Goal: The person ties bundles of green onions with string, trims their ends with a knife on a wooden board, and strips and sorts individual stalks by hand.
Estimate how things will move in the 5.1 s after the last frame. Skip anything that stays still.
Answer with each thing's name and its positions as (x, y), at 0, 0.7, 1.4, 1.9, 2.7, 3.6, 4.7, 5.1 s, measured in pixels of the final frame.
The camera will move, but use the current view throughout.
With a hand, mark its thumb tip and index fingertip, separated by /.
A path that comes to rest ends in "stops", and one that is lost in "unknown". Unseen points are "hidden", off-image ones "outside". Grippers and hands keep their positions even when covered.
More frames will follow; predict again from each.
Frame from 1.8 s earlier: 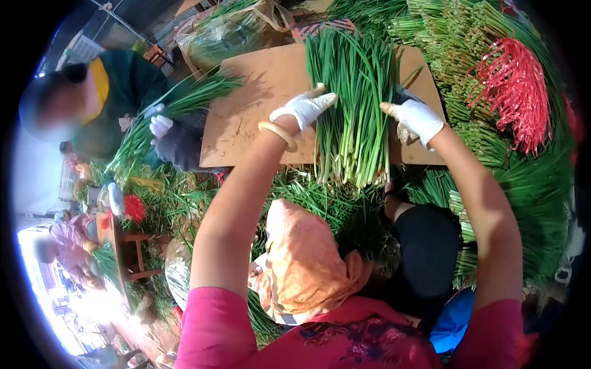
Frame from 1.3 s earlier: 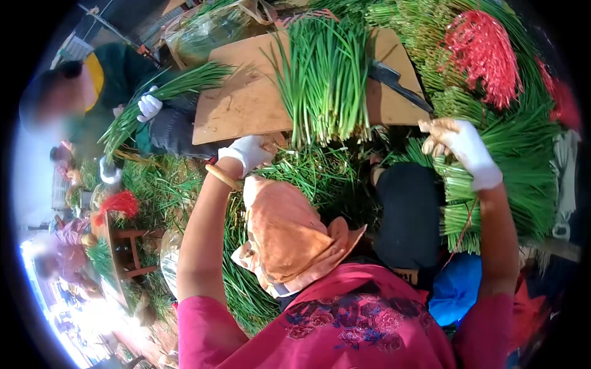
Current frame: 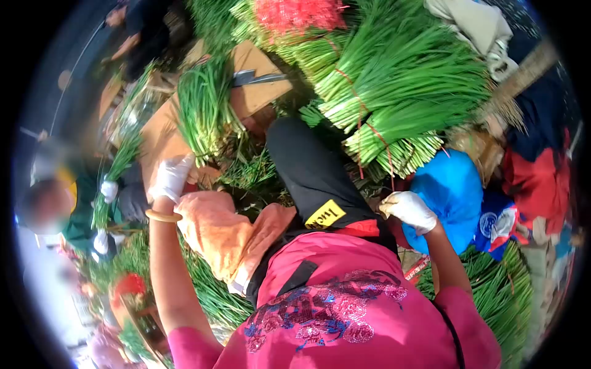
red plastic string: hidden hidden hidden hidden (286, 29) (228, 145) hidden hidden
left hand: (192, 155)/(194, 166) (270, 144)/(274, 119) (259, 76)/(260, 71) (274, 41)/(289, 46) (287, 38)/(291, 38) (232, 153)/(234, 154) (177, 147)/(177, 150) (179, 154)/(179, 158)
right hand: (384, 212)/(386, 210) (447, 172)/(443, 165) outside/(307, 4) (356, 38)/(352, 44) (294, 1)/outside (224, 137)/(233, 139) (241, 103)/(246, 103) (243, 88)/(248, 87)

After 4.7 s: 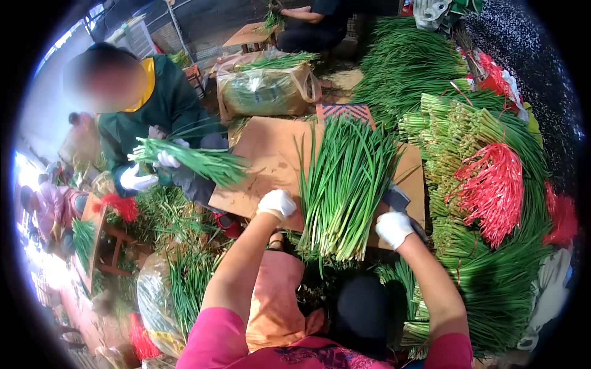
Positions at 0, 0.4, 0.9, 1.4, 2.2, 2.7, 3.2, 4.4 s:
bundle of green onions: (344, 186) (344, 186) (344, 176) (342, 177) (345, 177) (346, 177) (342, 172) (350, 181)
red plastic string: hidden hidden (336, 198) (330, 199) (333, 201) (341, 201) (326, 184) (338, 214)
left hand: (292, 203)/(288, 201) (285, 204)/(281, 205) (331, 199)/(331, 196) (324, 198)/(325, 194) (329, 201)/(329, 197) (333, 185)/(334, 181) (319, 172)/(319, 168) (351, 179)/(339, 172)
right hand: (381, 227)/(383, 227) (395, 218)/(399, 220) (344, 201)/(347, 197) (335, 202)/(339, 199) (338, 198)/(342, 198) (353, 198)/(344, 198) (331, 155)/(314, 173) (362, 192)/(357, 187)

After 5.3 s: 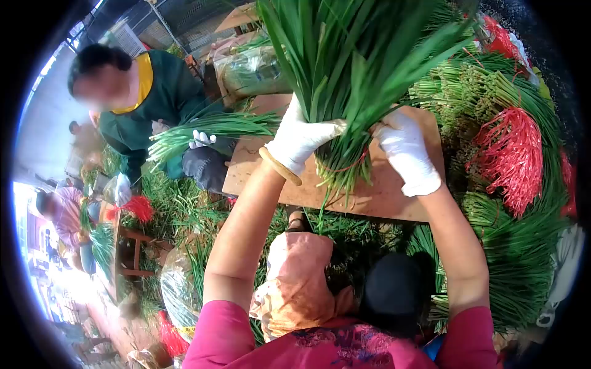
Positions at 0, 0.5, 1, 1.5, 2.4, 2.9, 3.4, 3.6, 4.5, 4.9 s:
bundle of green onions: (349, 83) (347, 114) (353, 146) stops
red plastic string: (349, 167) (341, 173) (351, 169) (357, 169) (360, 172) (361, 170) (357, 167) (353, 165) (353, 179) (360, 173)
single green onion stalk: hidden hidden (313, 154) (310, 132) (365, 163) hidden hidden hidden hidden hidden
left hand: (350, 128)/(329, 81) (340, 87)/(321, 83) (293, 174)/(288, 175) (301, 149)/(301, 154) (348, 178)/(344, 172) (351, 164)/(347, 161) (352, 160)/(349, 157) (351, 175)/(339, 171) (328, 171)/(323, 163) (349, 163)/(344, 155)
right hand: (371, 130)/(368, 123) (379, 126)/(371, 123) (392, 168)/(387, 171) (387, 162)/(386, 166) (376, 139)/(370, 142) (372, 134)/(366, 137) (356, 146)/(352, 150) (357, 148)/(350, 152) (373, 191)/(376, 186) (378, 179)/(380, 179)

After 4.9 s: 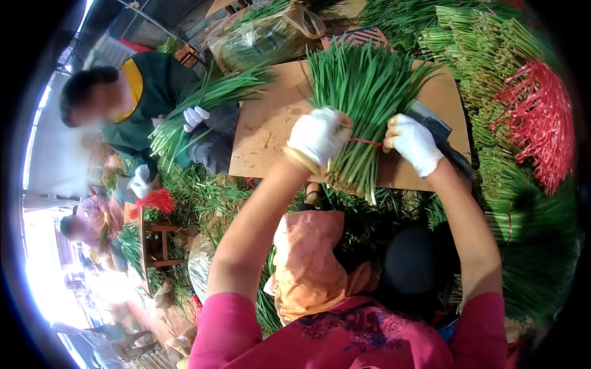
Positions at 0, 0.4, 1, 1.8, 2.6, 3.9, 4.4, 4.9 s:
bundle of green onions: (362, 111) (348, 94) (347, 102) (361, 92) (363, 96) (361, 101) (361, 98) (363, 95)
red plastic string: (366, 142) (323, 118) (334, 136) (323, 115) (329, 118) (337, 120) (335, 120) (330, 121)
left hand: (349, 132)/(344, 122) (324, 195)/(331, 168) (308, 156)/(292, 136) (319, 151)/(318, 137) (317, 119)/(312, 113) (294, 131)/(291, 112) (290, 130)/(293, 124) (292, 138)/(291, 134)
right hand: (389, 147)/(392, 146) (329, 123)/(327, 120) (313, 113)/(308, 116) (321, 87)/(322, 90) (320, 88)/(320, 91) (328, 83)/(325, 93) (323, 84)/(321, 95) (320, 88)/(318, 97)

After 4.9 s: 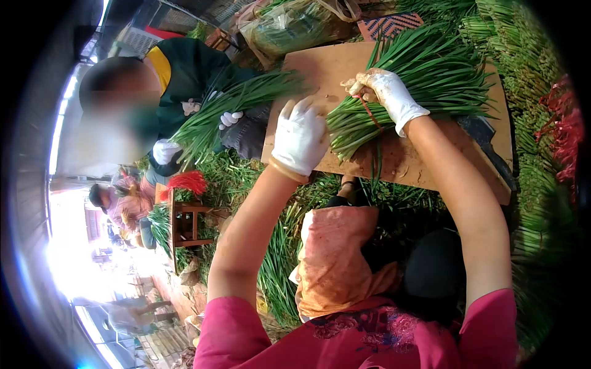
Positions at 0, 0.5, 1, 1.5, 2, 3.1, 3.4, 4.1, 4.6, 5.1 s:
bundle of green onions: (404, 85) (407, 83) (403, 92) (397, 67) (407, 92) (396, 88) (406, 88) (421, 85) (420, 84) (415, 85)
red plastic string: (368, 112) (371, 117) (378, 142) (379, 146) (380, 150) (407, 148) stops
left hand: (326, 130)/(325, 126) (363, 148)/(341, 96) (378, 141)/(348, 92) (380, 121)/(349, 79) (378, 139)/(363, 84) (380, 140)/(363, 82) (382, 141)/(367, 84) (411, 72)/(411, 42) (418, 81)/(416, 57) (426, 93)/(409, 48)
right hand: (357, 75)/(355, 85) (359, 78)/(359, 86) (383, 151)/(390, 163) (356, 68)/(354, 75) (366, 181)/(373, 182) (415, 64)/(420, 63) (478, 108)/(480, 107) (447, 79)/(449, 79) (456, 84)/(457, 80) (434, 56)/(447, 54)

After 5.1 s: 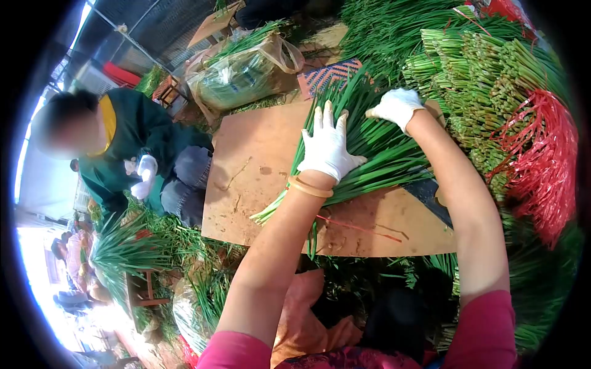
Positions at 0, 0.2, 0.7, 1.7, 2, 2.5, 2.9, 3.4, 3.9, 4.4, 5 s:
bundle of green onions: (349, 152) (343, 150) (345, 148) (294, 139) (223, 148) (247, 232) (230, 248) (222, 252) (233, 255) (241, 258) (237, 264)
red plastic string: (344, 224) (344, 224) (344, 224) (295, 175) (230, 219) (267, 292) (260, 292) (255, 291) (262, 296) (253, 298) (252, 303)
left hand: (361, 159)/(343, 111) (361, 156)/(335, 106) (344, 137)/(333, 123) (282, 129)/(282, 122) (193, 161)/(219, 146) (227, 252)/(240, 234) (212, 258)/(225, 240) (206, 260)/(217, 240) (211, 262)/(227, 238) (212, 252)/(230, 241) (214, 258)/(232, 246)
right hand: (371, 114)/(387, 108) (362, 101)/(366, 100) (408, 81)/(406, 88) (331, 219)/(337, 212) (338, 242)/(337, 230) (527, 42)/(500, 40) (287, 301)/(296, 274) (352, 279)/(365, 296) (294, 349)/(312, 352) (278, 329)/(279, 311) (272, 323)/(241, 308)

